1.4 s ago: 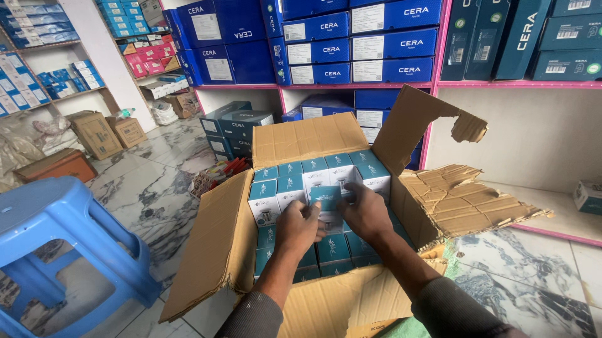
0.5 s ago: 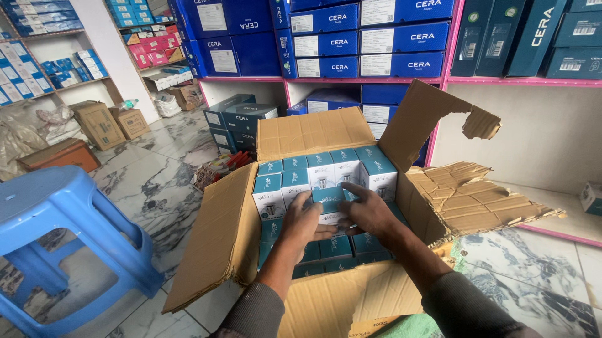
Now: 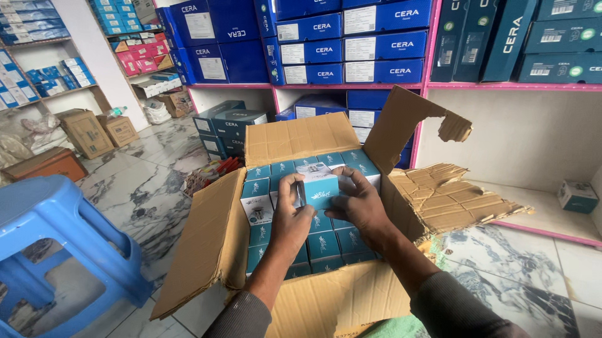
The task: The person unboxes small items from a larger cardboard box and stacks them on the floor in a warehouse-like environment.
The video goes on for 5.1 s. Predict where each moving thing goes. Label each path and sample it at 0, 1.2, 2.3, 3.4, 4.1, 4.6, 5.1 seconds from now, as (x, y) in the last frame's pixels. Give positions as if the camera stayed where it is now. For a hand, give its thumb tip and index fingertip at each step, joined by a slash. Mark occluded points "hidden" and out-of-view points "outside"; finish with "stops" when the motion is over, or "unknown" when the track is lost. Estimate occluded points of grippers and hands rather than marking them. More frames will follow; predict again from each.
small teal and white box: (319, 186) outside outside outside stops
left hand: (309, 210)/(304, 176) (585, 198)/outside outside outside (505, 132)/(496, 120) (380, 156)/(372, 146) (335, 186)/(315, 175)
right hand: (331, 201)/(330, 170) outside outside outside (516, 132)/(517, 116) (392, 154)/(396, 140) (350, 191)/(360, 175)

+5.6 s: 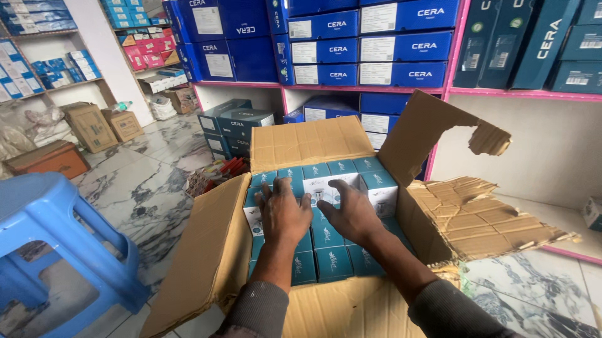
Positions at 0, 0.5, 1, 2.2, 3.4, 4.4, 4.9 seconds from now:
small teal and white box: (291, 191) (297, 196) (298, 197) (313, 212) (503, 172) outside outside
left hand: (306, 195)/(289, 181) (284, 191)/(274, 184) (291, 202)/(279, 181) (306, 226)/(296, 199) (533, 177)/(535, 139) outside outside
right hand: (323, 200)/(330, 183) (297, 190)/(303, 179) (301, 197)/(303, 179) (312, 205)/(314, 194) (593, 162)/(580, 143) outside outside

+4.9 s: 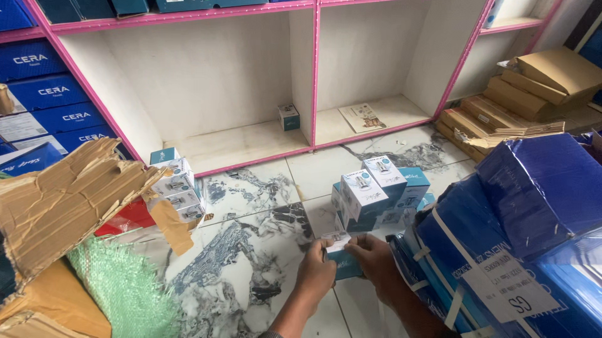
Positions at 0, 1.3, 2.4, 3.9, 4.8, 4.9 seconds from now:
small teal and white box: (342, 256) (367, 263) hidden hidden hidden hidden
left hand: (329, 263)/(334, 244) (364, 280)/(364, 260) (315, 228)/(313, 221) outside outside outside
right hand: (346, 244)/(346, 245) (374, 278)/(376, 249) (320, 223)/(327, 225) outside outside outside

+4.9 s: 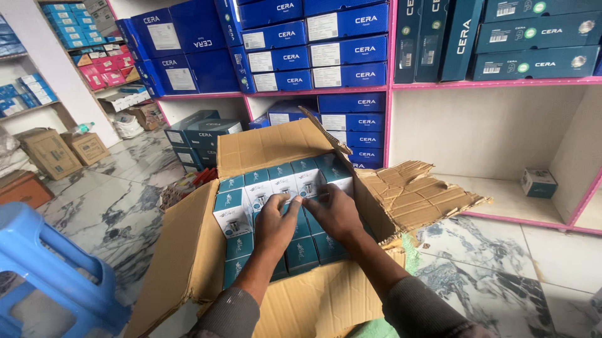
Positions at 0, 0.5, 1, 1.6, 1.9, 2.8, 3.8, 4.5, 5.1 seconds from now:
torn cardboard carton flap: (325, 133) (325, 133) (325, 133) (333, 130) (384, 130) stops
left hand: (298, 196)/(288, 194) (301, 206)/(282, 206) (294, 197)/(287, 189) (333, 171)/(343, 152) (345, 176)/(361, 153) (338, 194)/(344, 166) (328, 209)/(325, 187) (326, 213)/(332, 174) (333, 197)/(333, 178)
right hand: (308, 199)/(319, 190) (305, 207)/(317, 198) (303, 194)/(316, 185) (338, 177)/(336, 171) (346, 184)/(351, 165) (344, 193)/(340, 174) (333, 204)/(328, 199) (338, 204)/(343, 189) (338, 200)/(352, 180)

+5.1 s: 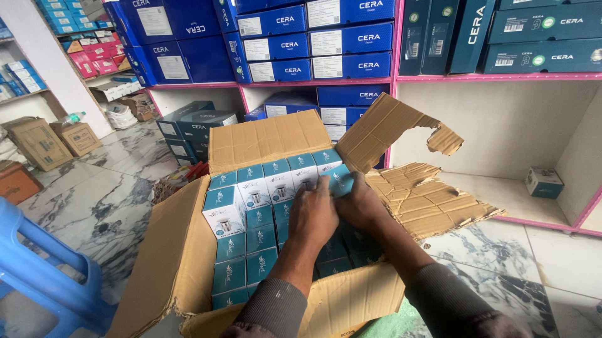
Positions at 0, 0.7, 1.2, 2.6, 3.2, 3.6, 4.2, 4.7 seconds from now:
small teal and white box: (339, 181) (322, 195) (323, 196) outside outside outside outside outside
left hand: (330, 199)/(329, 178) (315, 192)/(305, 192) (315, 195)/(311, 179) (490, 171)/(511, 139) outside outside outside outside
right hand: (335, 200)/(350, 179) (339, 198)/(340, 186) (336, 203)/(332, 180) (522, 177)/(539, 135) outside outside outside outside

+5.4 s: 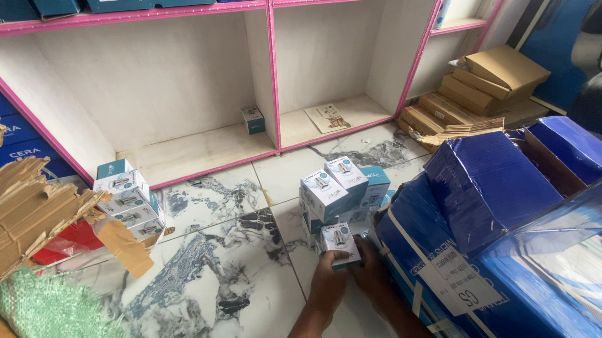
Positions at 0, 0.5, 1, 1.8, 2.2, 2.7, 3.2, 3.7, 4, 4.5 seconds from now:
small teal and white box: (340, 244) (342, 244) (341, 247) (320, 296) stops
left hand: (344, 273)/(350, 254) (344, 272)/(346, 254) (345, 271)/(345, 250) (325, 232)/(318, 228) (313, 232)/(304, 228) (278, 227)/(278, 225) (239, 171)/(247, 170) (86, 34)/(115, 50) outside outside
right hand: (349, 260)/(349, 238) (348, 262)/(342, 242) (346, 263)/(342, 240) (326, 228)/(349, 213) (310, 229)/(334, 212) (280, 225)/(298, 206) (236, 164)/(259, 147) (52, 18)/(134, 15) outside unknown

